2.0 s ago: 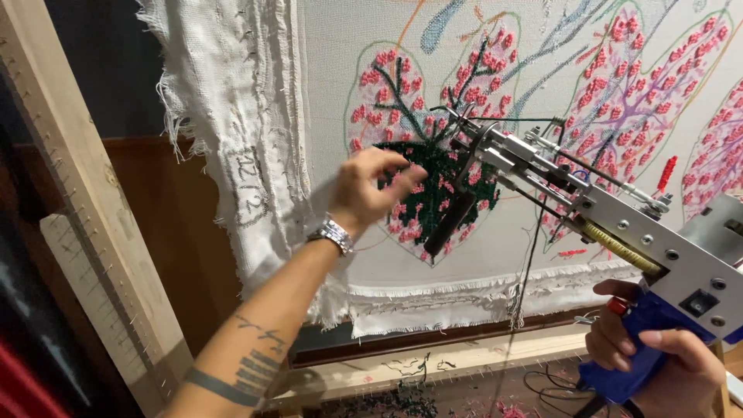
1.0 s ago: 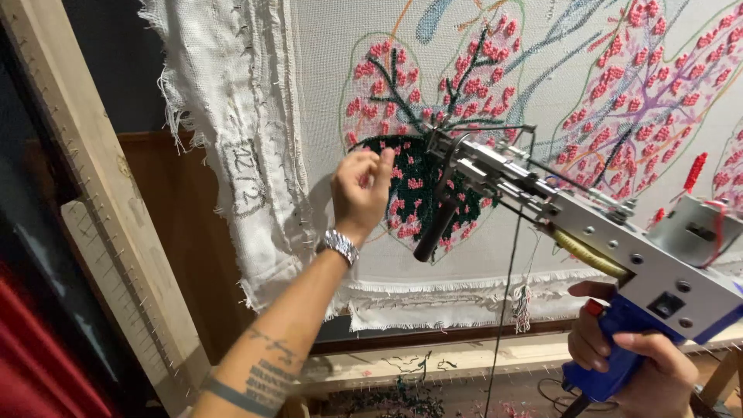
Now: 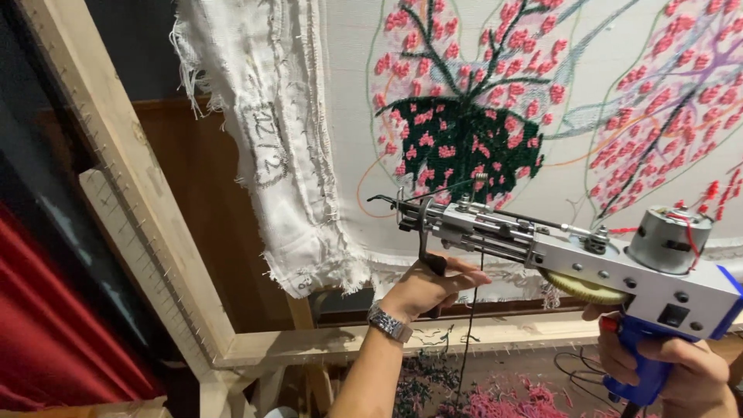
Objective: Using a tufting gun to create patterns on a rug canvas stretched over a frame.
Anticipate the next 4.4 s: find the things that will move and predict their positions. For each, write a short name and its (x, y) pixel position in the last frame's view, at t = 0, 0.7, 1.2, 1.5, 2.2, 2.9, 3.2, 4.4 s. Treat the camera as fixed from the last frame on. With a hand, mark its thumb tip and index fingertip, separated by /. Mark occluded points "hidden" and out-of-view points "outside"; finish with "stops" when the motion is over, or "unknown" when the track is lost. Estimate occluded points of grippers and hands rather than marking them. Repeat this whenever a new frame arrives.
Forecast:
silver and blue tufting gun: (580, 267) (596, 277) (584, 274) (590, 276) (598, 247) (638, 232) (647, 178) (568, 141)
dark green yarn strand: (471, 316) (476, 317) (457, 329) (461, 328) (472, 329) (494, 306) (517, 290) (472, 268)
left hand: (476, 278)/(482, 275) (480, 282)/(488, 264) (479, 273)/(485, 275) (475, 276)/(486, 273) (460, 290)/(480, 277) (470, 243)/(482, 246) (473, 192)/(482, 216) (458, 170)/(459, 196)
right hand: (657, 351)/(605, 315) (640, 346)/(601, 323) (624, 330)/(593, 327) (632, 331)/(587, 324) (680, 323)/(644, 313) (692, 327)/(685, 329) (686, 276)/(680, 279) (585, 222)/(585, 224)

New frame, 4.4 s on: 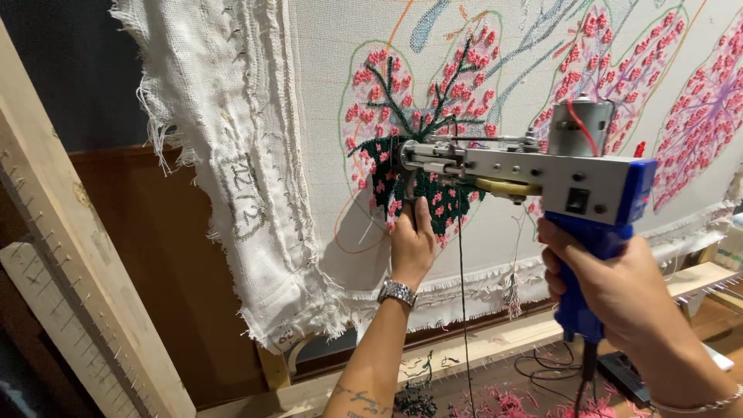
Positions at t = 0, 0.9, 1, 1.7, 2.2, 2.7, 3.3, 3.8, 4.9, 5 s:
silver and blue tufting gun: (513, 171) (493, 188) (498, 188) (505, 185) (504, 184) (505, 180) (506, 169) (572, 196) (616, 223) (612, 221)
dark green yarn strand: (463, 284) (457, 283) (456, 282) (459, 281) (459, 281) (459, 281) (487, 285) (508, 288) (556, 280) (556, 280)
left hand: (424, 202)/(424, 224) (414, 202)/(419, 214) (415, 203)/(420, 218) (418, 203)/(417, 227) (418, 203)/(418, 225) (418, 200)/(416, 224) (415, 190)/(418, 206) (478, 222)/(491, 216) (403, 149)/(398, 146) (398, 143)/(395, 144)
right hand: (546, 232)/(544, 233) (515, 253)/(502, 256) (518, 255)/(502, 253) (523, 248)/(511, 258) (525, 246)/(510, 253) (527, 242)/(517, 254) (525, 235)/(512, 241) (610, 267)/(575, 258) (648, 297)/(602, 271) (645, 296)/(599, 272)

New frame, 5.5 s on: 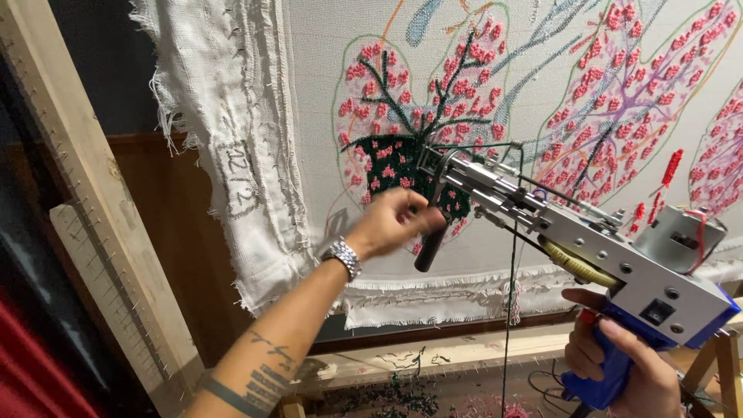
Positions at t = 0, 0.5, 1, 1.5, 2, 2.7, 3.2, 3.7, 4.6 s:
silver and blue tufting gun: (583, 244) (576, 271) (582, 271) (586, 275) (580, 277) (572, 270) (567, 217) (571, 201) (567, 204)
dark green yarn strand: (510, 304) (478, 327) (465, 332) (456, 333) (450, 332) (465, 328) (483, 293) (491, 287) (492, 281)
left hand: (438, 222)/(429, 214) (458, 277)/(452, 276) (465, 275)/(485, 283) (466, 293)/(475, 299) (463, 302)/(463, 305) (459, 286)/(469, 293) (468, 237)/(456, 246) (478, 216)/(468, 228) (397, 162)/(408, 130)
right hand: (608, 325)/(569, 299) (614, 343)/(578, 319) (615, 340)/(576, 322) (620, 344)/(575, 323) (618, 346)/(578, 328) (609, 341)/(578, 319) (607, 295)/(578, 277) (604, 280)/(580, 265) (596, 287)/(577, 262)

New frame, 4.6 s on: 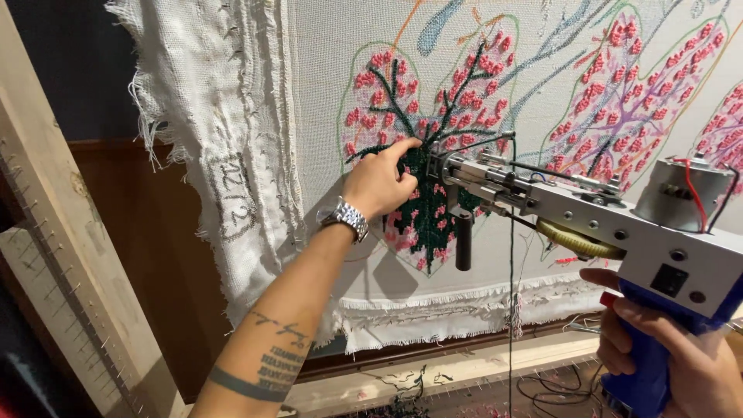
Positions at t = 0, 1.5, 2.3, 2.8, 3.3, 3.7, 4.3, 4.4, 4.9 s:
silver and blue tufting gun: (586, 222) (528, 198) (526, 202) (524, 209) (530, 208) stops
dark green yarn strand: (511, 302) (483, 298) (478, 292) (477, 290) stops
left hand: (405, 177)/(416, 142) (415, 190)/(410, 195) (437, 210)/(430, 223) (434, 211)/(429, 223) (435, 211)/(427, 228) (435, 212)/(429, 220) (436, 211)/(427, 229) stops
right hand: (626, 308)/(597, 280) (562, 273)/(541, 252) (545, 280)/(535, 272) (542, 290)/(529, 280) (551, 289)/(536, 279) (549, 288)/(536, 276) stops

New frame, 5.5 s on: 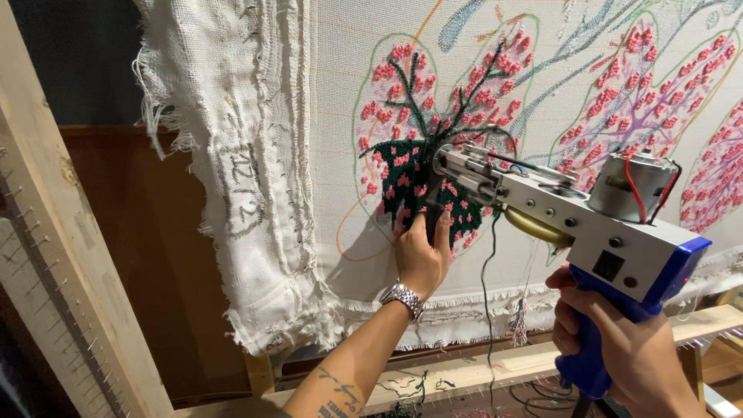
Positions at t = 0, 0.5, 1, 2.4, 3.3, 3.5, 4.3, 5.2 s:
silver and blue tufting gun: (548, 210) (553, 211) (614, 234) (630, 253) (630, 287) (637, 293) (587, 302) (530, 315)
dark green yarn strand: (485, 296) (496, 278) (504, 308) (539, 315) (522, 358) (521, 361) (486, 363) (441, 386)
left hand: (448, 216)/(436, 235) (449, 213)/(436, 232) (518, 227)/(518, 223) (461, 213)/(467, 211) (538, 310)/(539, 314) (543, 316)/(539, 323) (507, 305)/(515, 311) (442, 319)/(457, 326)
right hand: (566, 293)/(555, 284) (572, 291)/(554, 279) (650, 329)/(626, 297) (671, 347)/(628, 309) (690, 374)/(654, 346) (697, 378)/(661, 351) (641, 374)/(613, 357) (573, 340)/(557, 340)

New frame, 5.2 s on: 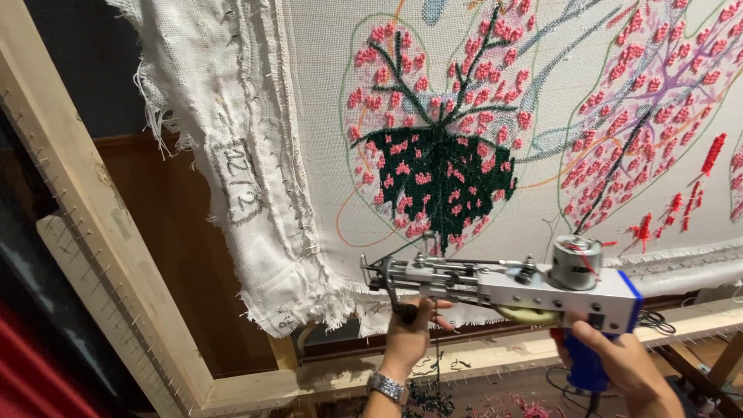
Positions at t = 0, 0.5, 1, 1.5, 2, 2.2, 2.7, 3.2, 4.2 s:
silver and blue tufting gun: (528, 297) (569, 289) (611, 294) (636, 320) (624, 308) (617, 301) (590, 281) (576, 280) (571, 278)
dark green yarn strand: (439, 366) (470, 363) (496, 370) (513, 388) (506, 379) (502, 377) (479, 361) (469, 358) (469, 359)
left hand: (428, 299)/(449, 307) (472, 305)/(490, 318) (515, 321)/(516, 326) (547, 344)/(525, 345) (530, 339)/(522, 333) (522, 328)/(520, 323) (487, 312)/(488, 310) (469, 303)/(477, 309) (467, 306)/(475, 305)
right hand: (578, 324)/(566, 325) (620, 314)/(614, 312) (670, 317)/(654, 334) (699, 340)/(674, 344) (684, 331)/(662, 342) (678, 324)/(658, 328) (644, 304)/(625, 314) (631, 305)/(613, 312) (624, 305)/(618, 314)

